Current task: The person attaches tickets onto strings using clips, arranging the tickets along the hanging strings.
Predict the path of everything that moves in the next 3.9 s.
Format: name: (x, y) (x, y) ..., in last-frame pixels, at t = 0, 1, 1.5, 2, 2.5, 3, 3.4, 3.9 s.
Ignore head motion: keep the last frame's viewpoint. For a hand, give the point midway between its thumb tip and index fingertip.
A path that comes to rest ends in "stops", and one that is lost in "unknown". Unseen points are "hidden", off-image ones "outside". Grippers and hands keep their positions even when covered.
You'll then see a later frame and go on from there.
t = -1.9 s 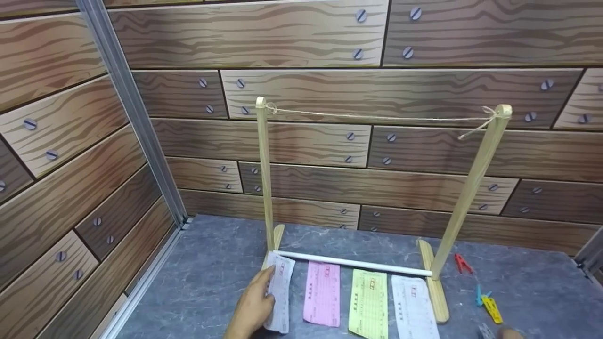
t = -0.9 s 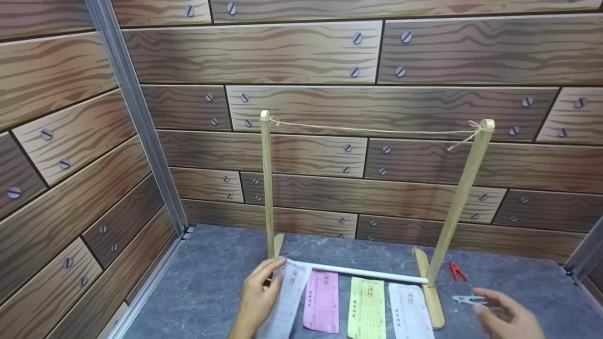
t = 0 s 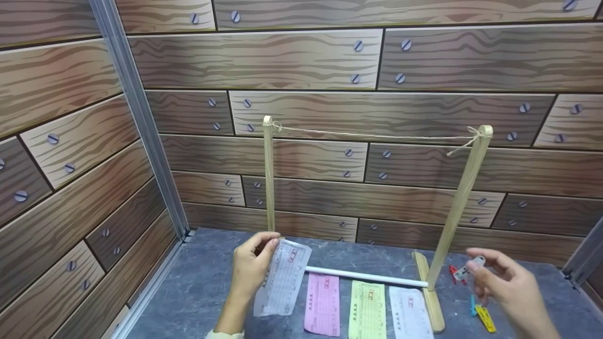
white paper ticket: (283, 278) (293, 215) (297, 174) (300, 168) (294, 168) (289, 165) (295, 162) (296, 158)
grey clip: (469, 268) (442, 215) (433, 194) (425, 189) (415, 186) (407, 187) stops
left hand: (287, 241) (292, 179) (295, 137) (294, 130) (291, 132) (291, 126) (287, 130) (294, 128)
right hand: (470, 259) (447, 214) (437, 195) (430, 187) (420, 183) (411, 182) stops

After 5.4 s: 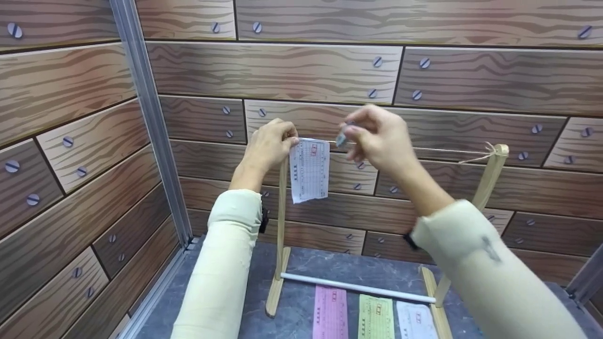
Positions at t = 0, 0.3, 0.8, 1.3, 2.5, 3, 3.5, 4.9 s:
grey clip: (343, 136) (316, 129) (309, 140) stops
yellow clip: outside outside outside outside outside (507, 329) (510, 320) (493, 263)
left hand: (306, 146) (307, 146) (306, 148) (308, 144) (299, 261) (327, 295) (326, 301) (333, 270)
right hand: (352, 133) (324, 124) (313, 137) (361, 147) (491, 301) unknown

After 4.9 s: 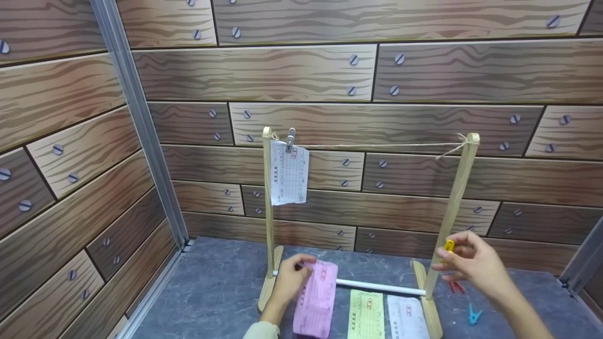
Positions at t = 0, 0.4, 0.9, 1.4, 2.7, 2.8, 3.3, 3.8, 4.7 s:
pink paper ticket: (316, 299) (322, 283) hidden hidden (342, 185) stops
yellow clip: (449, 247) (437, 242) (433, 231) (419, 213) (388, 160) (381, 156) (347, 153) (341, 151) (338, 151)
left hand: (321, 266) (328, 244) unknown
right hand: (447, 248) (434, 244) (429, 234) (415, 216) (391, 162) (384, 157) (353, 148) (344, 152) (385, 153)

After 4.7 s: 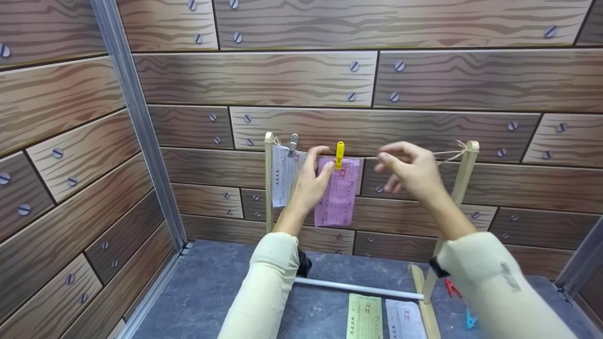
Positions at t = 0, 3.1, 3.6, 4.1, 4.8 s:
blue clip: (470, 319) (486, 322) (489, 326) (489, 324) (489, 301)
left hand: (339, 161) (356, 310) (357, 307) (357, 306) (362, 290)
right hand: (385, 159) (493, 320) (499, 325) (498, 323) (491, 294)

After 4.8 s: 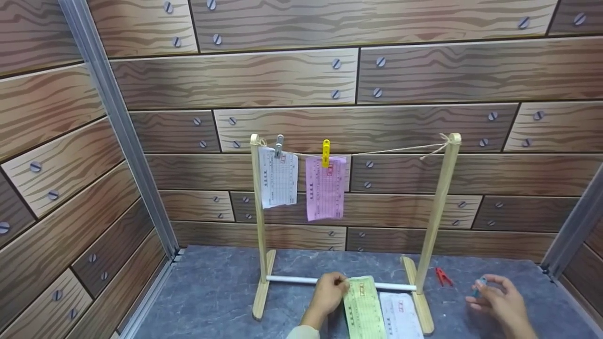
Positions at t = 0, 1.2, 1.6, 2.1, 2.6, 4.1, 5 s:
green paper ticket: (363, 309) (366, 280) (368, 275) (368, 268) (371, 260) (371, 248) (373, 245)
blue clip: (479, 287) (468, 259) (463, 252) (461, 240) (456, 232) (427, 208) (405, 199)
left hand: (356, 285) (361, 254) (361, 250) (362, 244) (363, 237) (368, 224) (370, 220)
right hand: (481, 280) (470, 253) (466, 247) (465, 236) (460, 227) (432, 205) (411, 197)

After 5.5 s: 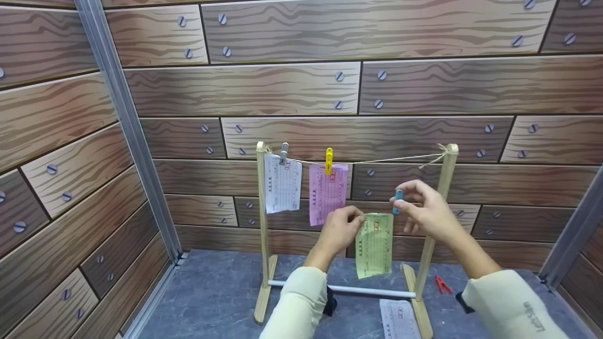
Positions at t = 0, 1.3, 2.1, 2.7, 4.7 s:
green paper ticket: (374, 245) (378, 231) (377, 224) (376, 217) hidden
blue clip: (397, 202) (390, 187) (388, 179) (386, 174) (383, 166)
left hand: (370, 222) (374, 207) (373, 198) (372, 191) unknown
right hand: (401, 201) (395, 189) (391, 183) (390, 178) (387, 169)

